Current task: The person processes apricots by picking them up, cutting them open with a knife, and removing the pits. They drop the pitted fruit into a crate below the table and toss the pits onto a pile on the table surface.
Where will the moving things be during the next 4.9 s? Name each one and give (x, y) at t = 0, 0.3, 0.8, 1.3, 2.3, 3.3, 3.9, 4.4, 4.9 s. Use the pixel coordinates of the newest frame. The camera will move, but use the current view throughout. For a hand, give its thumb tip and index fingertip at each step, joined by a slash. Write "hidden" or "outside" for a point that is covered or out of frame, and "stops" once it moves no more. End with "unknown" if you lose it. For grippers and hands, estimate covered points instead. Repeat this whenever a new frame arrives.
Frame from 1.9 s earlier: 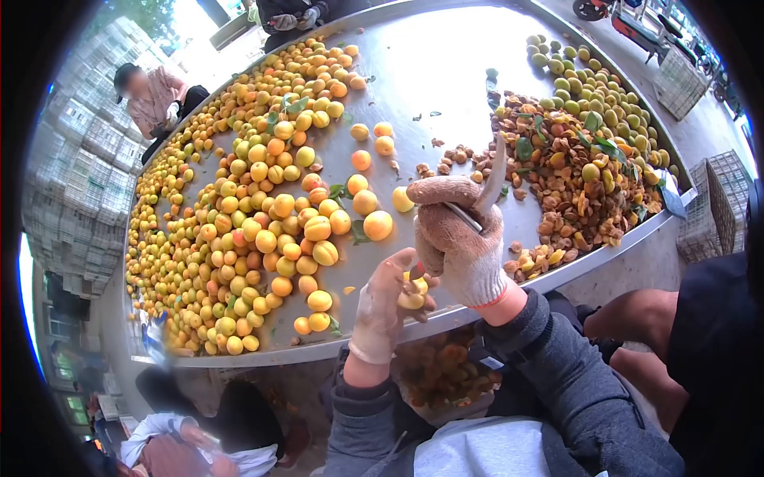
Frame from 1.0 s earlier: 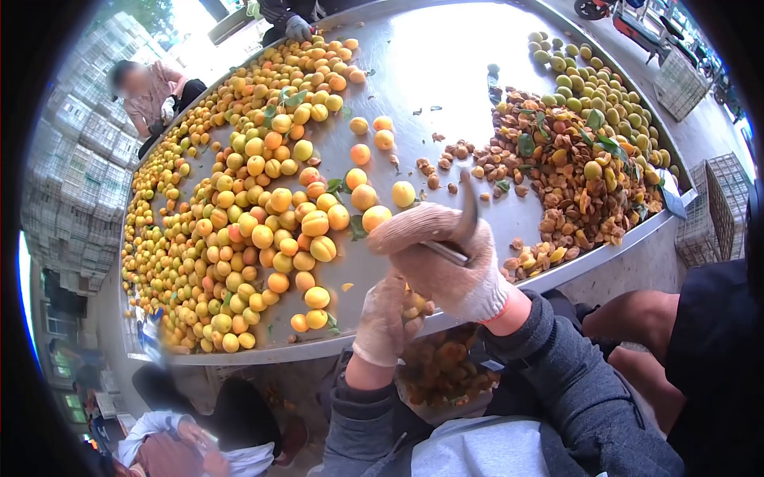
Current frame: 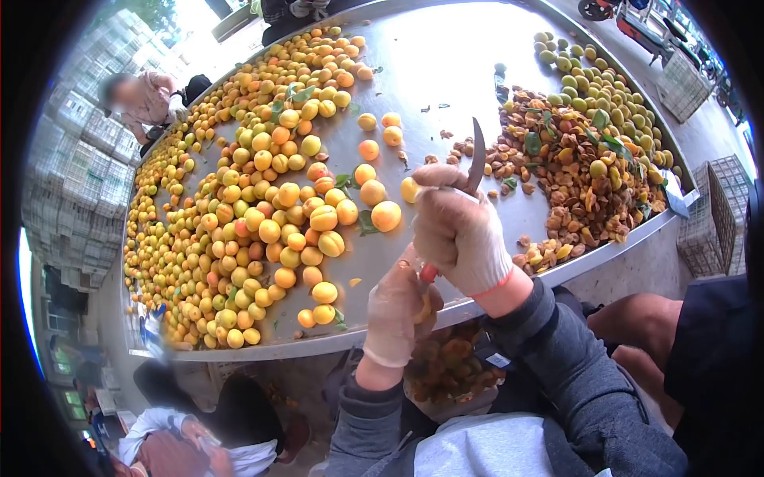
curved knife with red handle: (470, 186) (459, 193) (426, 229) (428, 233) (449, 259) (417, 284) (412, 289) (415, 263) (418, 239)
cut-open yellow apricot: (421, 308) (420, 312) (387, 277) (360, 279) hidden hidden hidden hidden hidden
yellow apricot: (323, 292) (323, 292) (323, 292) (323, 292) (390, 265) (373, 266) (383, 274) (387, 279) (372, 285)
left hand: (409, 273)/(431, 256) (406, 275)/(421, 268) (382, 268)/(381, 240) (329, 262)/(352, 242) (381, 270)/(375, 240) (361, 277)/(373, 241) (381, 280)/(382, 251) (425, 285)/(388, 244) (407, 290)/(374, 248)
right hand: (431, 198)/(416, 176) (415, 217)/(397, 199) (409, 246)/(392, 222) (425, 249)/(432, 230) (434, 276)/(427, 246) (416, 297)/(405, 290) (407, 298)/(396, 288) (413, 290)/(410, 287) (414, 279)/(407, 277)

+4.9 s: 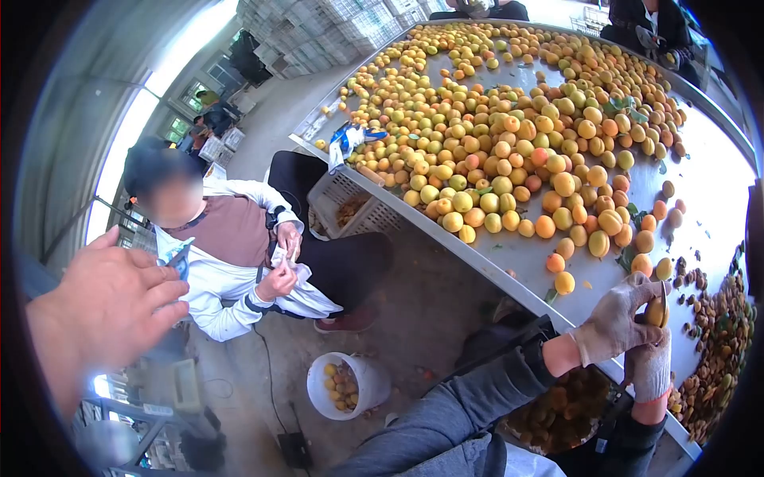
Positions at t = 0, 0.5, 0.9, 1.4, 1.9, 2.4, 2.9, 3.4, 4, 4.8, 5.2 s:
curved knife with red handle: (663, 308) (668, 319) (707, 331) (690, 311) (698, 331) (694, 325) (687, 323) (709, 318) hidden (684, 331) (699, 329)
yellow apricot: (655, 311) (665, 316) (656, 286) (654, 297) (651, 308) (661, 329) (662, 332) (666, 315) (671, 337) (673, 314) (661, 321)
left hand: (655, 334)/(663, 289) (662, 332)/(672, 289) (661, 297)/(667, 269) (661, 318)/(672, 293) (647, 288)/(654, 290) (669, 334)/(659, 341) (661, 351)/(662, 332) (657, 318)/(661, 322) (666, 335)/(659, 342) (660, 311)/(658, 310) (655, 326)/(655, 323)
right hand: (635, 328)/(632, 323) (644, 330)/(643, 319) (676, 337)/(673, 326) (665, 310)/(665, 299) (687, 319)/(686, 304) (675, 318)/(671, 315) (673, 317)/(663, 317) (691, 307)/(685, 309) unknown

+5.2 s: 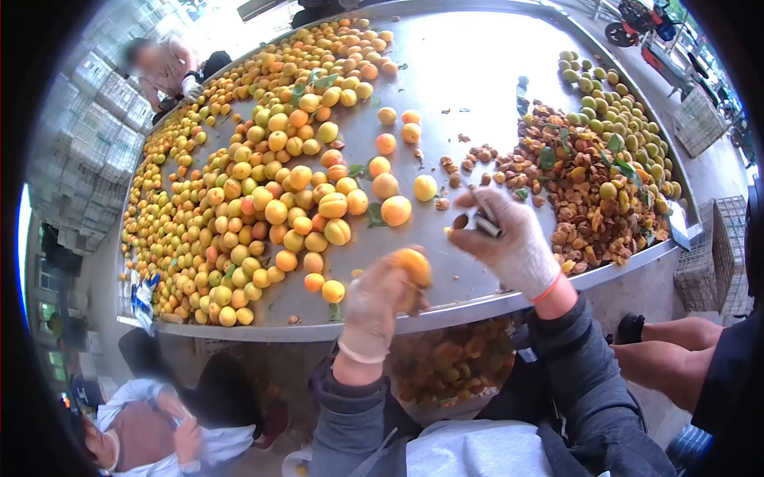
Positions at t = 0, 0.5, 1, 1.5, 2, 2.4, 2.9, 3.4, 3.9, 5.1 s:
curved knife with red handle: (485, 219) (485, 208) (436, 260) (440, 252) (420, 280) (413, 279) (394, 270) (459, 235) (441, 228) (536, 226)
yellow apricot: (333, 291) (338, 289) (401, 261) (380, 248) (380, 251) (377, 254) (378, 261) (395, 259) (421, 253) (423, 266)
left hand: (409, 276)/(422, 262) (348, 289)/(332, 280) (406, 265)/(403, 238) (368, 252)/(380, 224) (363, 253)/(383, 226) (374, 261)/(376, 233) (398, 270)/(370, 235) (411, 268)/(382, 230) (425, 269)/(416, 235) (408, 249)/(418, 240)
right hand: (458, 236)/(460, 212) (458, 223)/(457, 200) (426, 274)/(426, 258) (428, 276)/(424, 264) (411, 290)/(403, 276) (414, 287)/(401, 276) (398, 297)/(395, 294) (430, 260)/(423, 242) (416, 260)/(420, 238) (484, 202)/(477, 176)

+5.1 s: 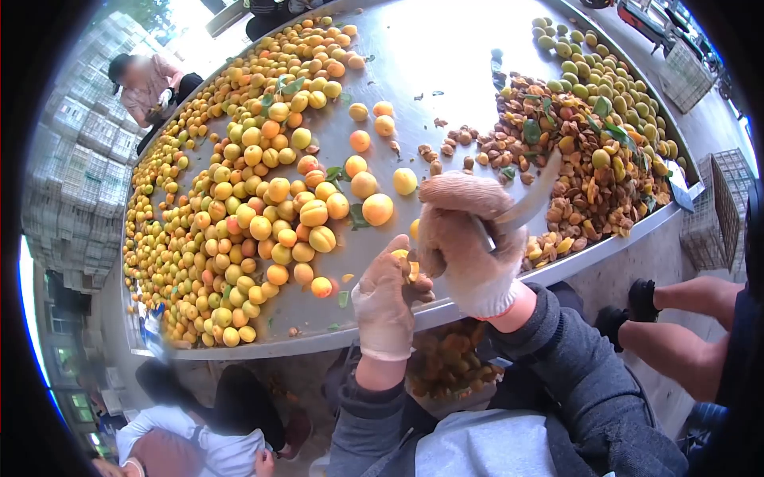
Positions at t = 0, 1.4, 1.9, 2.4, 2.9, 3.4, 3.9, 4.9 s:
curved knife with red handle: (513, 217) (373, 268) (405, 220) (420, 240) (463, 180) (457, 218) (413, 255) (394, 276)
yellow apricot: (407, 266) (361, 251) (357, 277) (390, 275) hidden hidden hidden hidden
small orange apricot: (321, 286) (321, 286) (321, 286) (321, 286) (341, 276) (369, 262) (365, 248) (353, 256)
left hand: (386, 253)/(399, 240) (347, 253)/(362, 233) (336, 258)/(350, 243) (381, 268)/(391, 256) (357, 299)/(345, 285) (361, 273)/(361, 237) (352, 261)/(353, 218) (338, 267)/(349, 232)
right hand: (449, 197)/(436, 171) (389, 274)/(378, 259) (429, 237)/(430, 219) (400, 259)/(398, 228) (442, 209)/(439, 191) (436, 239)/(427, 224) (406, 285)/(394, 273) (394, 292)/(369, 258)

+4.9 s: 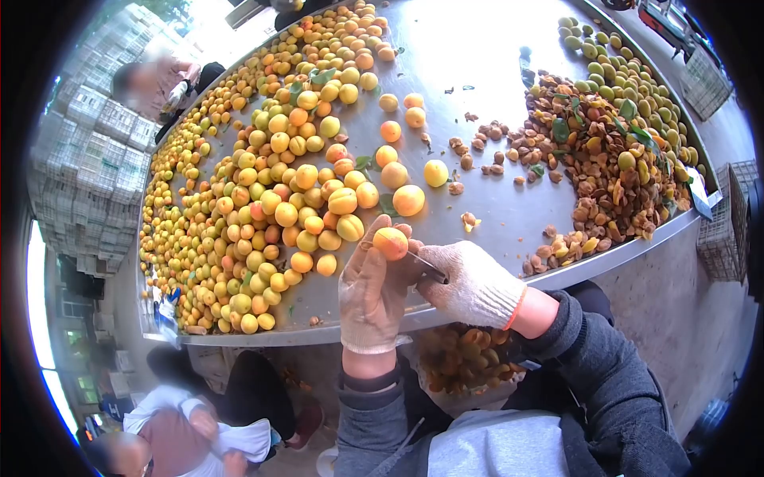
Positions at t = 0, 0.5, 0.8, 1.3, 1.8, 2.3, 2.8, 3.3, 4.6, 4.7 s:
curved knife with red handle: (427, 266) (429, 271) (430, 276) (483, 213) (449, 215) (499, 195) (441, 236) (444, 238) (515, 179) (514, 180)
small orange apricot: (389, 243) (399, 253) (402, 258) (397, 253) (424, 247) (395, 255) (422, 242) (420, 247) (434, 239) (419, 237)
left hand: (375, 253)/(385, 219) (405, 262)/(388, 220) (429, 269)/(393, 234) (407, 261)/(385, 223) (417, 253)/(407, 220) (387, 259)/(385, 232) (420, 265)/(406, 230) (421, 268)/(403, 233) (431, 250)/(428, 228) (420, 249)/(414, 224)
right hand: (426, 283)/(402, 247) (426, 279)/(409, 265) (429, 280)/(414, 266) (449, 268)/(443, 252) (429, 253)/(429, 233) (452, 239)/(440, 226) (425, 251)/(426, 233) (427, 259)/(425, 235) (502, 142)/(487, 134) (497, 145)/(484, 139)

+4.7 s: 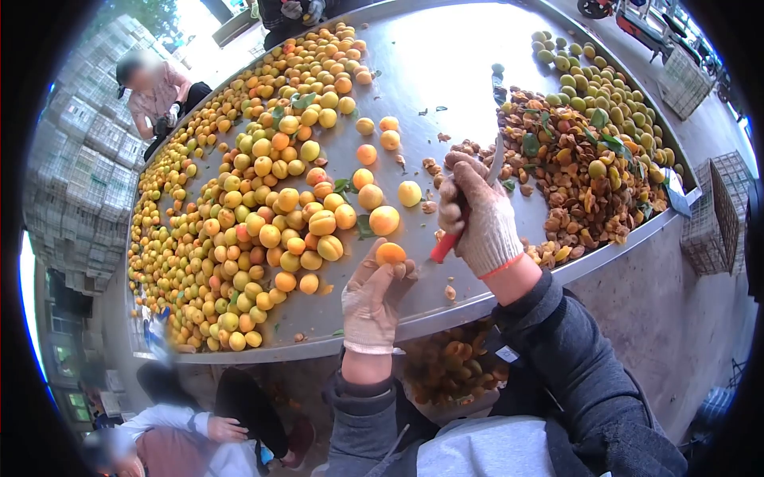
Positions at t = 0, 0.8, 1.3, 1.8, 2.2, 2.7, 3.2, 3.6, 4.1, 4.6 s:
curved knife with red handle: (477, 197) (398, 250) (445, 228) (471, 244) (421, 252) (399, 271) (392, 284) (385, 284) (387, 275) (395, 278)
small orange apricot: (390, 254) (376, 262) (385, 313) hidden hidden hidden hidden hidden hidden hidden
yellow-orange apricot: (309, 284) (309, 284) (309, 284) (312, 281) (358, 261) (369, 258) (369, 272) (370, 279) (380, 280) (382, 276)
left hand: (393, 266)/(387, 242) (373, 270)/(365, 250) (380, 316)/(367, 288) (319, 286)/(305, 272) (353, 281)/(345, 238) (353, 265)/(367, 238) (386, 276)/(361, 246) (393, 290)/(367, 251) (407, 288)/(375, 251) (401, 286)/(369, 255)
right hand: (460, 166)/(449, 160) (392, 266)/(396, 255) (417, 234)/(422, 235) (456, 197)/(433, 205) (416, 282)/(403, 272) (401, 294)/(389, 285) (391, 297)/(385, 292) (381, 325)/(368, 322) (389, 306)/(374, 298) (393, 298)/(379, 286)

